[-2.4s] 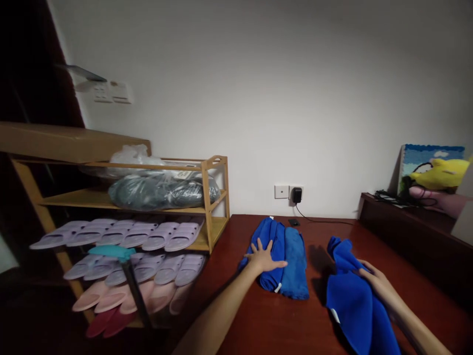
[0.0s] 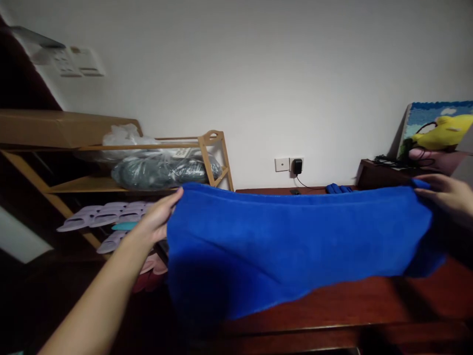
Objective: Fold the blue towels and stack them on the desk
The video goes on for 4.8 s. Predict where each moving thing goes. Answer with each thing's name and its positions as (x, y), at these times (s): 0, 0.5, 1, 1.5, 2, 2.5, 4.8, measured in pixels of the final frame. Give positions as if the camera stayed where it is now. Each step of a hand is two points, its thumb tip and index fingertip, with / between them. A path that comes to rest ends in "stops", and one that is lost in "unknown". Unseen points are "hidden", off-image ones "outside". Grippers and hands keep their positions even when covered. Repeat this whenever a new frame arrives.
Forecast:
blue towel: (296, 247) (299, 270) (307, 271) (306, 261) stops
bunch of blue towels: (340, 189) (340, 189) (340, 189) (362, 201) (376, 205) stops
left hand: (193, 199)/(198, 203) (228, 230)/(227, 223) (237, 256)/(240, 238) (236, 257)/(239, 237) (236, 251)/(238, 235) (236, 241)/(236, 228) (205, 287)/(207, 271)
right hand: (408, 191)/(402, 184) (364, 223)/(364, 210) (370, 245)/(367, 237) (349, 215)/(343, 211) (357, 222)/(354, 215) (349, 228)/(347, 218) (409, 272)/(406, 248)

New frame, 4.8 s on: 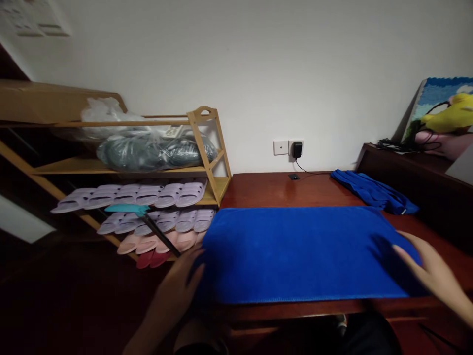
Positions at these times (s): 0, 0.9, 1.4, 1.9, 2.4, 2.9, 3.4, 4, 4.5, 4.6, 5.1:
left hand: (201, 266)/(203, 252) (240, 222)/(238, 210) (237, 216)/(234, 206) (255, 220)/(253, 206) (303, 214)/(302, 203) (311, 211)/(308, 198) unknown
right hand: (399, 253)/(399, 231) (349, 221)/(348, 208) (352, 212)/(353, 203) (338, 220)/(335, 207) (309, 276)/(300, 244) (345, 225)/(340, 210) (361, 209)/(360, 202) (360, 202)/(359, 198) (366, 220)/(364, 209) (371, 226)/(369, 214) (362, 207)/(354, 202)

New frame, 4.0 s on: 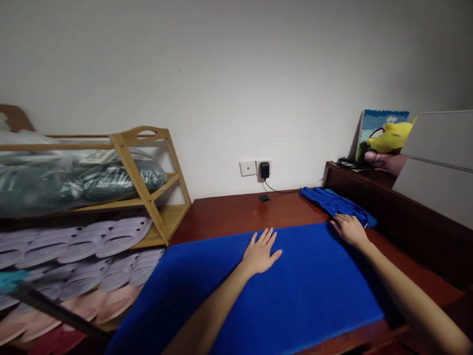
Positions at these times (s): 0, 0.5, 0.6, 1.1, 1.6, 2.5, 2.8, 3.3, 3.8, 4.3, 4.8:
blue towel: (262, 284) (262, 284) (262, 284) (262, 284) (262, 284) (262, 284) (262, 284) (262, 284) (261, 302) (265, 307) (289, 323)
right hand: (330, 223)/(329, 217) (338, 243)/(335, 229) (343, 250)/(340, 235) (333, 228)/(326, 222) (341, 223)/(333, 218) (321, 249)/(320, 231) (316, 303)/(306, 269) (343, 334)/(328, 292) outside outside outside

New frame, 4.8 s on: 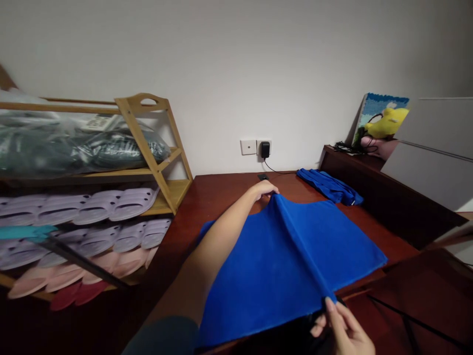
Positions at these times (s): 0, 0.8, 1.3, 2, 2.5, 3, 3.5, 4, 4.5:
blue towel: (288, 258) (315, 207) (298, 177) (267, 164) (266, 190) (267, 236) (268, 255) (270, 265) (270, 265)
left hand: (280, 194)/(275, 193) (262, 136)/(260, 133) (240, 116)/(238, 115) (228, 113)/(223, 114) (225, 181)/(223, 187) (208, 276)/(206, 280) (198, 314)/(196, 320) (198, 340)/(193, 350) (248, 214)/(246, 203)
right hand: (332, 301)/(332, 298) (411, 181)/(402, 186) (384, 133)/(376, 143) (316, 129)/(319, 127) (315, 189)/(316, 191) (320, 271)/(323, 277) (330, 302)/(333, 311) (343, 311)/(340, 310) (279, 210)/(280, 199)

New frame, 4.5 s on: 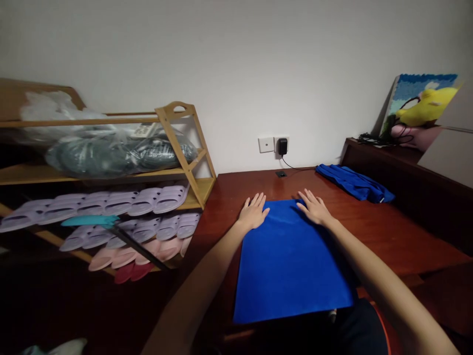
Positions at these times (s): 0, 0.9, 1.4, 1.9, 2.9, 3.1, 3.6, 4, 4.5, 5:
blue towel: (290, 258) (290, 258) (290, 258) (291, 257) (288, 241) (288, 241) (289, 237) stops
left hand: (268, 209)/(266, 198) (282, 219)/(277, 203) (286, 210)/(289, 200) (274, 210)/(271, 199) (274, 276)/(279, 248) (277, 279)/(281, 249) (289, 280)/(286, 247) (282, 282)/(283, 250) (277, 254)/(274, 227) (266, 211)/(258, 202)
right hand: (298, 206)/(299, 195) (290, 213)/(287, 201) (284, 257)/(275, 232) (291, 220)/(289, 206) unknown

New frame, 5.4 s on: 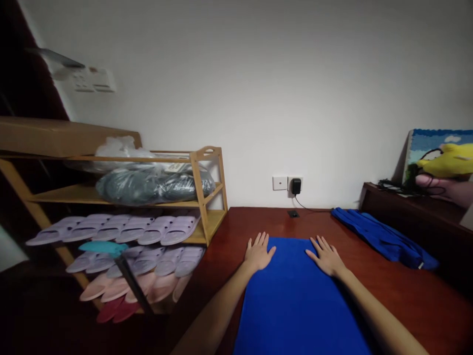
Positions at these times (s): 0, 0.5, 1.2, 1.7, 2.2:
blue towel: (297, 296) (292, 311) (261, 256) (251, 238) (250, 239)
left hand: (274, 245)/(268, 235) (280, 267)/(273, 249) unknown
right hand: (307, 251)/(311, 238) (306, 268)/(309, 250) unknown

